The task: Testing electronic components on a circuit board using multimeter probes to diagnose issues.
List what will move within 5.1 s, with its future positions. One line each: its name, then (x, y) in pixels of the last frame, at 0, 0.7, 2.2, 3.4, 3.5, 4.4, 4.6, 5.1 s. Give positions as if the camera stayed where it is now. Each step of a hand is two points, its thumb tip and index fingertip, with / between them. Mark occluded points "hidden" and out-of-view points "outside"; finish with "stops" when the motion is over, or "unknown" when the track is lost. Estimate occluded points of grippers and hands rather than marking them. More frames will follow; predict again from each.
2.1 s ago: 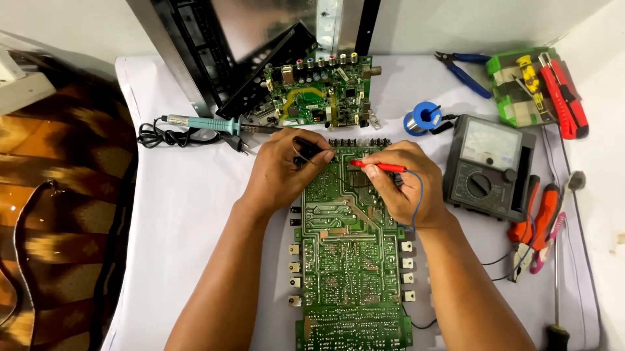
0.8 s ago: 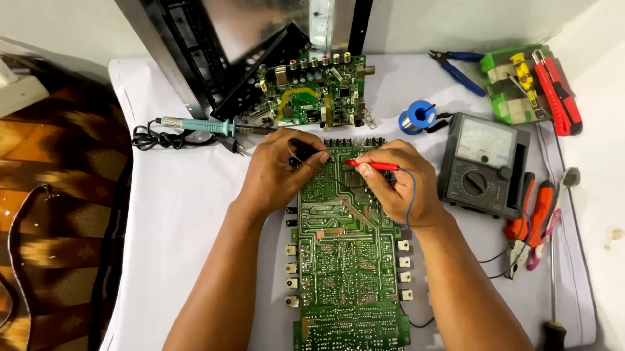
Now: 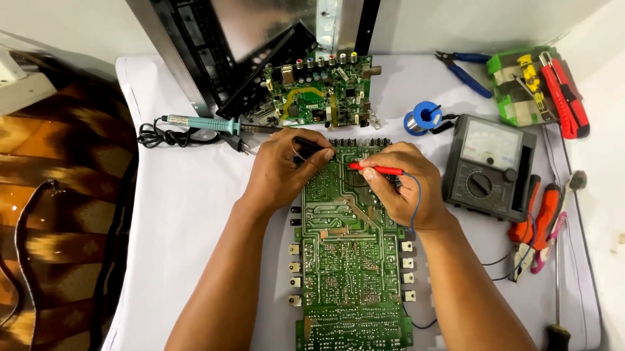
red multimeter probe: (377, 170) (375, 167) (401, 155) (391, 160) stops
black multimeter probe: (310, 145) (310, 145) (315, 151) (320, 161) stops
left hand: (332, 151)/(329, 144) (333, 151)/(330, 143) (336, 155)/(335, 147) (335, 166)/(337, 157) (337, 168)/(339, 159) stops
right hand: (366, 168)/(364, 165) (366, 167)/(362, 163) (391, 151)/(388, 150) (381, 155)/(378, 156) stops

